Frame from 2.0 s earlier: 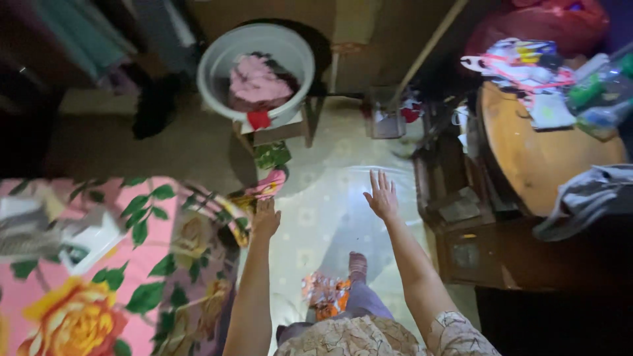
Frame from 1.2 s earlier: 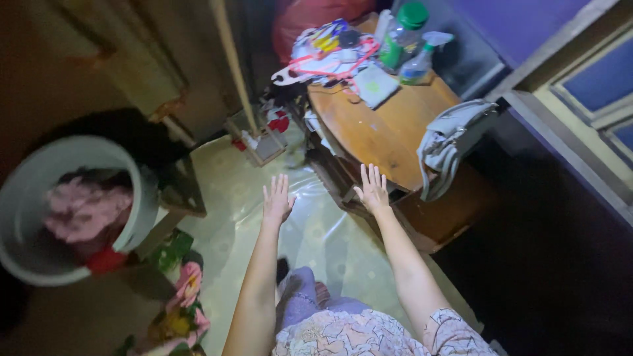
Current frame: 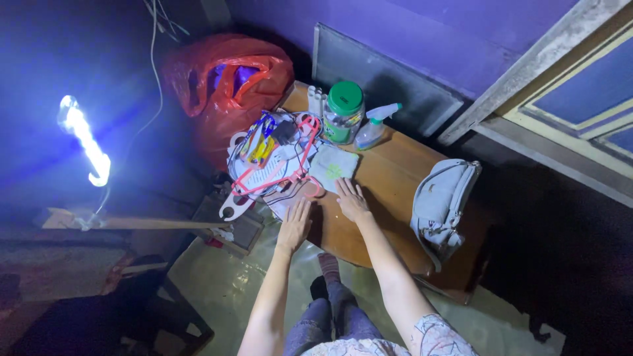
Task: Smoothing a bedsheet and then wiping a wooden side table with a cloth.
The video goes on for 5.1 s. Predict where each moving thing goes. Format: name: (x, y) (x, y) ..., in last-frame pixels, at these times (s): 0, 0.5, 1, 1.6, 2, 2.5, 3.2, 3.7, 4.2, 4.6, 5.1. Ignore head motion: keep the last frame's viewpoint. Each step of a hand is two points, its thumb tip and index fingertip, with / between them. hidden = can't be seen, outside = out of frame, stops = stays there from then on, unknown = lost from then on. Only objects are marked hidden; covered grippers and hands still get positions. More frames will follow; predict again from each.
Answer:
folded white and green cloth: (333, 167) (339, 189) (333, 199) (370, 194) (336, 204) (361, 199) (335, 189) (337, 188) (333, 186) (333, 187) (359, 190)
left hand: (311, 222)/(308, 201) (300, 200)/(296, 178) (301, 195)/(296, 172) (298, 196)/(293, 172) (298, 195)/(293, 171) (298, 194)/(294, 170) (280, 180)/(279, 159) (270, 176)/(267, 159) (260, 169)/(263, 149) (278, 168)/(287, 160) (276, 171)/(274, 158)
right hand: (336, 199)/(337, 179) (345, 209)/(344, 191) (334, 220)/(328, 199) (356, 205)/(375, 180) (333, 223)/(332, 192) (348, 212)/(362, 190) (329, 197)/(328, 178) (306, 184)/(312, 170) (308, 182)/(313, 169) (319, 185)/(322, 171) (347, 189)/(360, 175)

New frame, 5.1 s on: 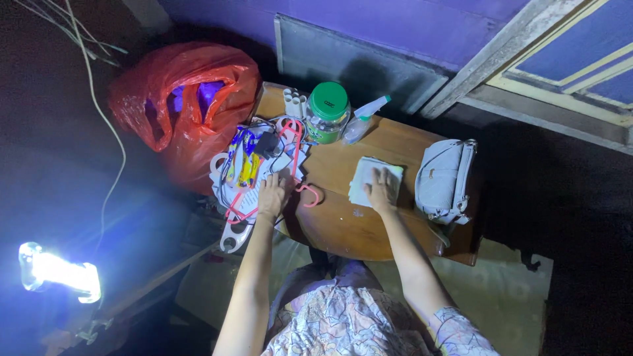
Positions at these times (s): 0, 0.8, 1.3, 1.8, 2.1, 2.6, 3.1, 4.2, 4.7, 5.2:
folded white and green cloth: (376, 183) (382, 176) (370, 163) (385, 156) (374, 161) (389, 158) (374, 162) (391, 150) (383, 160) (391, 152)
left hand: (289, 192)/(283, 179) (327, 174)/(323, 164) (330, 167)/(325, 160) (328, 168)/(324, 165) (327, 169)/(324, 163) (324, 170)/(320, 166) (322, 166)/(320, 161) (319, 170)/(317, 165) stops
right hand: (363, 185)/(372, 167) (375, 181)/(383, 160) (368, 171)/(371, 148) (381, 158)/(384, 139) (360, 165)/(361, 151) (378, 158)/(382, 142) (365, 166)/(364, 147) (382, 153)/(390, 133) (378, 168)/(369, 152) (376, 150)/(391, 132)

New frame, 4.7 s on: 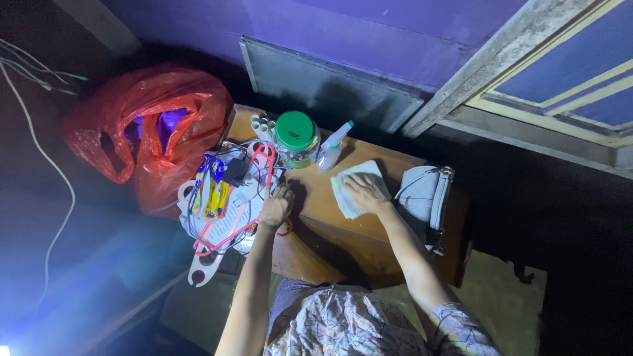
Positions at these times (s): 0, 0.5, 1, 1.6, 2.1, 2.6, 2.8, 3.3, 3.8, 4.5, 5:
folded white and green cloth: (359, 188) (371, 176) (353, 183) (363, 172) (366, 177) (330, 212) (330, 216) (348, 214) (330, 246) (314, 262) (377, 239)
left hand: (292, 198)/(290, 195) (287, 198)/(286, 193) (288, 200)/(287, 196) (289, 200)/(288, 195) (287, 201)/(286, 197) (285, 214)/(283, 204) (282, 218)/(281, 207) (276, 232)/(270, 208) (274, 246)/(270, 222) (273, 250)/(271, 226) (270, 251)/(269, 227)
right hand: (354, 196)/(345, 179) (355, 174)/(370, 156) (342, 196)/(339, 177) (349, 174)/(366, 154) (357, 179)/(361, 165) (319, 223)/(323, 212) (328, 226)/(324, 210) (335, 222)/(345, 202) (323, 264)/(322, 236) (320, 281)/(302, 265) (363, 254)/(378, 233)

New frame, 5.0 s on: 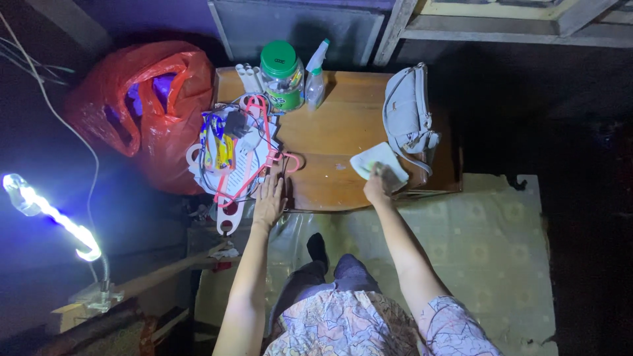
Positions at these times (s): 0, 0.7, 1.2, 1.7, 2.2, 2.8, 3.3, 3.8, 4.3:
folded white and green cloth: (379, 167) (322, 193) (362, 164) (332, 178) (353, 141) (341, 127) (339, 116) (336, 131) (341, 117)
left hand: (287, 199)/(280, 177) (286, 199)/(280, 177) (285, 198)/(280, 176) (290, 187)/(283, 165) (290, 161)/(280, 140) (285, 140)/(275, 121) (279, 136)/(269, 120) (280, 139)/(270, 122) (279, 141)/(268, 126)
right hand: (369, 184)/(377, 161) (339, 210)/(318, 197) (356, 186)/(358, 164) (333, 196)/(328, 173) (350, 156)/(353, 135) (338, 142)/(334, 125) (339, 130)/(335, 108) (330, 142)/(325, 133) (335, 128)/(337, 111)

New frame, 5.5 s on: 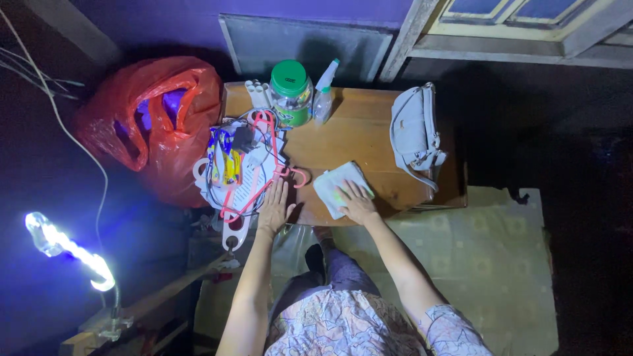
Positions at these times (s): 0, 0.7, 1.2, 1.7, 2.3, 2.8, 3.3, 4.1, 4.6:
folded white and green cloth: (342, 189) (344, 196) (383, 191) (345, 198) (375, 194) (357, 198) (380, 193) (363, 185) (361, 180)
left hand: (295, 204)/(284, 181) (295, 207)/(284, 185) (295, 209)/(283, 186) (295, 209)/(283, 186) (297, 212)/(289, 191) (305, 218)/(295, 197) (303, 217)/(296, 198) (317, 203)/(313, 183) (318, 192)/(313, 175)
right hand: (337, 211)/(335, 186) (337, 214)/(338, 191) (368, 203)/(378, 184) (341, 216)/(341, 193) (363, 207)/(369, 188) (349, 215)/(353, 192) (365, 206)/(374, 187) (352, 192)/(365, 172) (346, 190)/(348, 168)

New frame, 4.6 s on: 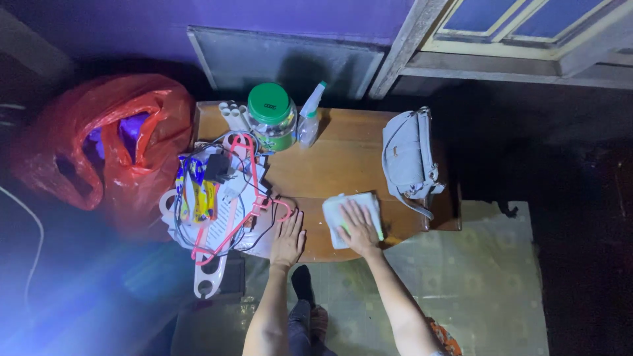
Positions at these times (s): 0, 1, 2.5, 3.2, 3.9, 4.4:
folded white and green cloth: (352, 219) (347, 189) (339, 216) (372, 225) (359, 232) (371, 227)
right hand: (335, 229)/(338, 206) (329, 192)/(334, 172) (328, 224)/(326, 204) (360, 220)/(375, 206) (345, 239)/(346, 219) (356, 224)/(370, 209)

